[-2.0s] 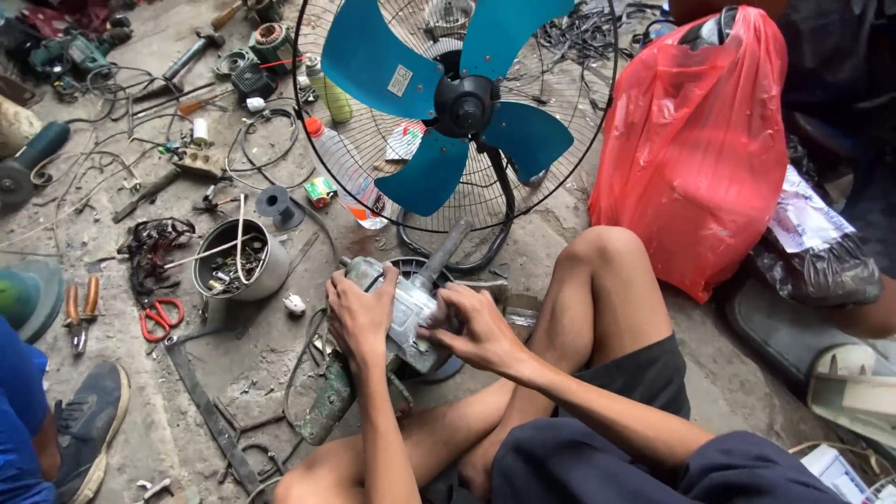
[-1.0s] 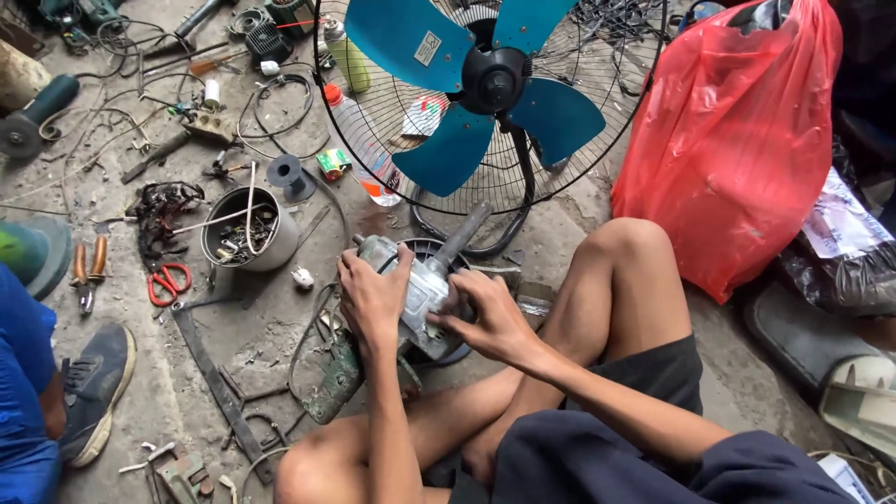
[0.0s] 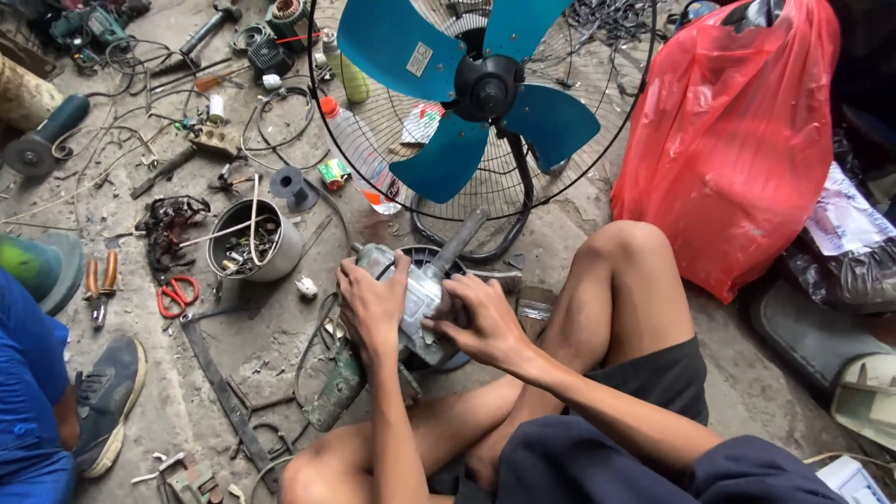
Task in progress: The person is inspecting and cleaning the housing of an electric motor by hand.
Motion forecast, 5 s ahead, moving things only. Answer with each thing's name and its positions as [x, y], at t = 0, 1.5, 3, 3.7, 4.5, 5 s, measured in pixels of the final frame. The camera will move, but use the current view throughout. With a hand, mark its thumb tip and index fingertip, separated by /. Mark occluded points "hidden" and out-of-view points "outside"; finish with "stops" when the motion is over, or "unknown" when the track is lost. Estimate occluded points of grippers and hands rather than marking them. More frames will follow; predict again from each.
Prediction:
right hand: [427, 329]/[448, 317] [441, 346]/[464, 335] [444, 340]/[464, 332] [438, 333]/[459, 324] stops

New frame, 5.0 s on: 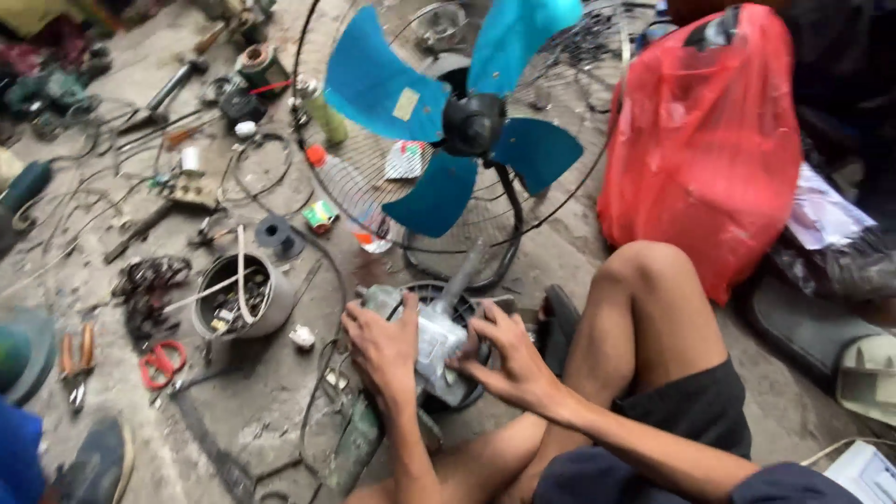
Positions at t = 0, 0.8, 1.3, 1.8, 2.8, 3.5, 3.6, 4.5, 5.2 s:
silver and green electric drill: [430, 337] [423, 344] [418, 341] [419, 342] [424, 336] [419, 334] [418, 334] [410, 344] [420, 333]
small piece of sandpaper: hidden hidden hidden hidden hidden [438, 348] [444, 346] [491, 335] hidden
left hand: [410, 295]/[362, 305] [402, 294]/[355, 312] [398, 293]/[356, 311] [399, 295]/[353, 314] [401, 298]/[357, 304] [391, 295]/[344, 306] [389, 292]/[331, 302] [379, 296]/[338, 311] [397, 296]/[356, 307]
right hand: [452, 370]/[472, 357] [452, 376]/[471, 362] [446, 372]/[454, 348] [446, 375]/[468, 359] [438, 363]/[463, 351] [426, 363]/[451, 356] [440, 383]/[464, 372] [495, 326]/[498, 311] [428, 361]/[452, 347]

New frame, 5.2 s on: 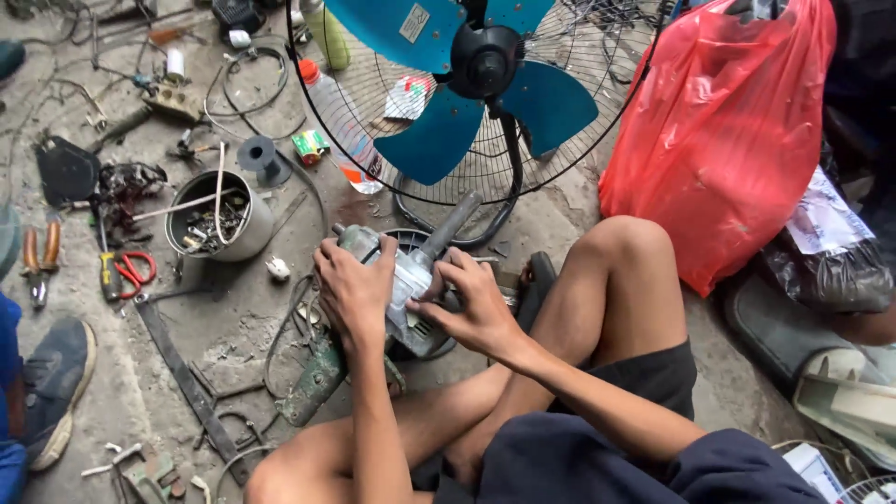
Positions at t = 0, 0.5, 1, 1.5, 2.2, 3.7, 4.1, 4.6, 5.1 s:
left hand: [387, 241]/[343, 246] [388, 239]/[345, 244] [389, 245]/[346, 249] [385, 243]/[342, 248] [383, 240]/[340, 244] [387, 244]/[342, 249] [388, 247]/[345, 251] [381, 249]/[341, 252] [372, 248]/[324, 255]
right hand: [410, 309]/[437, 299] [426, 322]/[453, 317] [408, 311]/[440, 301] [426, 333]/[455, 324] [424, 328]/[451, 322] [414, 315]/[443, 303] [414, 311]/[441, 302] [423, 338]/[454, 324] [499, 234]/[513, 239]

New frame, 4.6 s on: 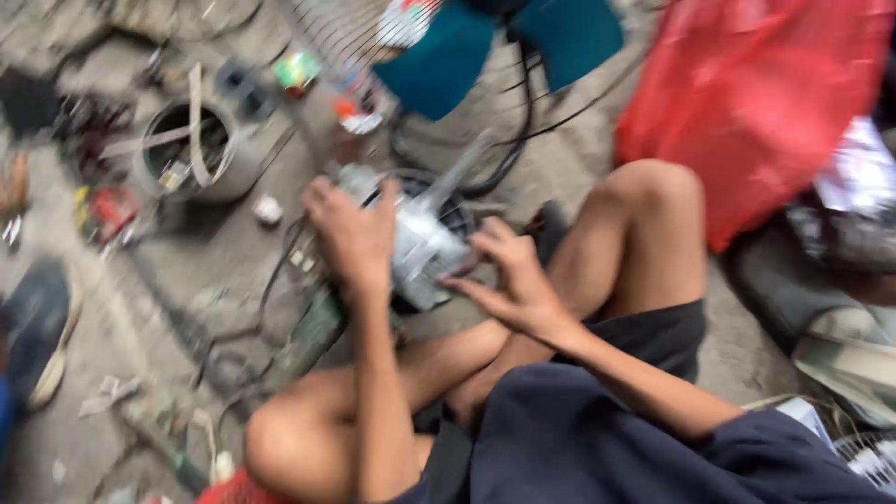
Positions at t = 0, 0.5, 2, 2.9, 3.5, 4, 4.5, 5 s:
small piece of sandpaper: hidden [518, 200] hidden hidden hidden [420, 261] [433, 251] [446, 241]
left hand: [388, 188]/[342, 188] [377, 186]/[323, 191] [387, 191]/[338, 191] [381, 179]/[324, 187] [383, 181]/[323, 181] [380, 184]/[327, 189] [379, 181]/[332, 190] [385, 177]/[328, 183]
right hand: [432, 287]/[467, 274] [524, 179]/[539, 185] [406, 259]/[441, 251] [422, 287]/[450, 281] [421, 293]/[461, 287] [405, 277]/[438, 271] [411, 286]/[448, 281] [422, 301]/[454, 289]

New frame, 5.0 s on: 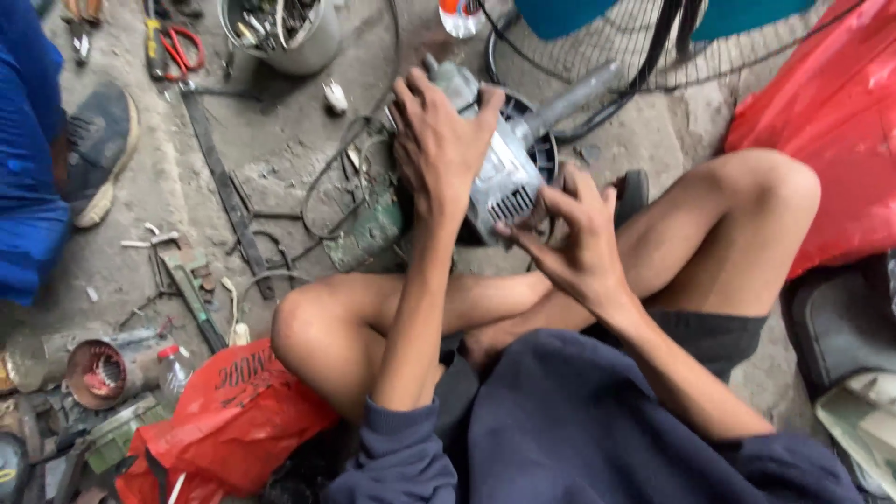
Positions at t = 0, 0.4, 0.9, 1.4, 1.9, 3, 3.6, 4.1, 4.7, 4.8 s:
silver and green electric drill: [500, 162] [497, 166] [500, 166] [498, 160] [501, 155] [478, 152] [479, 146] [480, 168] [473, 152] [474, 158]
small piece of sandpaper: [543, 178] [558, 171] [576, 185] [520, 176] hidden hidden hidden hidden hidden hidden
left hand: [490, 87]/[422, 78] [487, 88]/[419, 83] [485, 87]/[424, 85] [483, 86]/[423, 86] [494, 79]/[422, 72] [477, 93]/[420, 79] [483, 86]/[428, 84] [481, 103]/[428, 96] stops
right hand: [498, 236]/[536, 232] [565, 152]/[588, 157] [584, 170]/[605, 169] [497, 182]/[529, 190] [503, 194]/[545, 200] [486, 214]/[521, 208] [487, 208]/[518, 204] [492, 247]/[524, 242] [487, 197]/[531, 195] [500, 229]/[536, 218]

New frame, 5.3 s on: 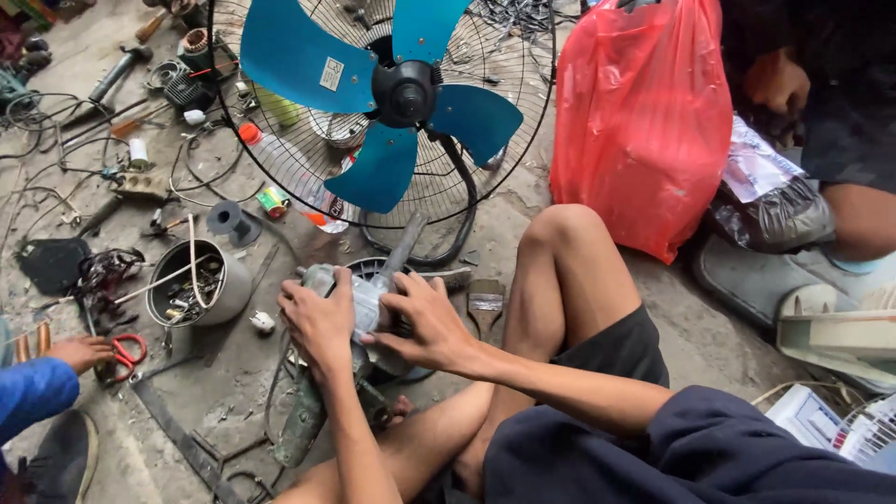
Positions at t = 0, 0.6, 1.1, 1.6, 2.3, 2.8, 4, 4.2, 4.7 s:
silver and green electric drill: [364, 305] [370, 312] [370, 310] [370, 316] [363, 309] [371, 319] [373, 318] [379, 323] [357, 335]
left hand: [341, 273]/[306, 287] [343, 271]/[306, 285] [342, 270]/[307, 283] [341, 274]/[307, 288] [343, 274]/[307, 289] [343, 276]/[308, 291] [345, 277]/[309, 293] [346, 283]/[310, 298] [335, 305]/[279, 310]
right hand: [367, 343]/[393, 323] [384, 352]/[406, 333] [385, 347]/[401, 329] [379, 344]/[395, 330] [372, 333]/[386, 318] [403, 350]/[414, 333] [371, 331]/[384, 319] [402, 361]/[416, 350] [443, 267]/[451, 265]

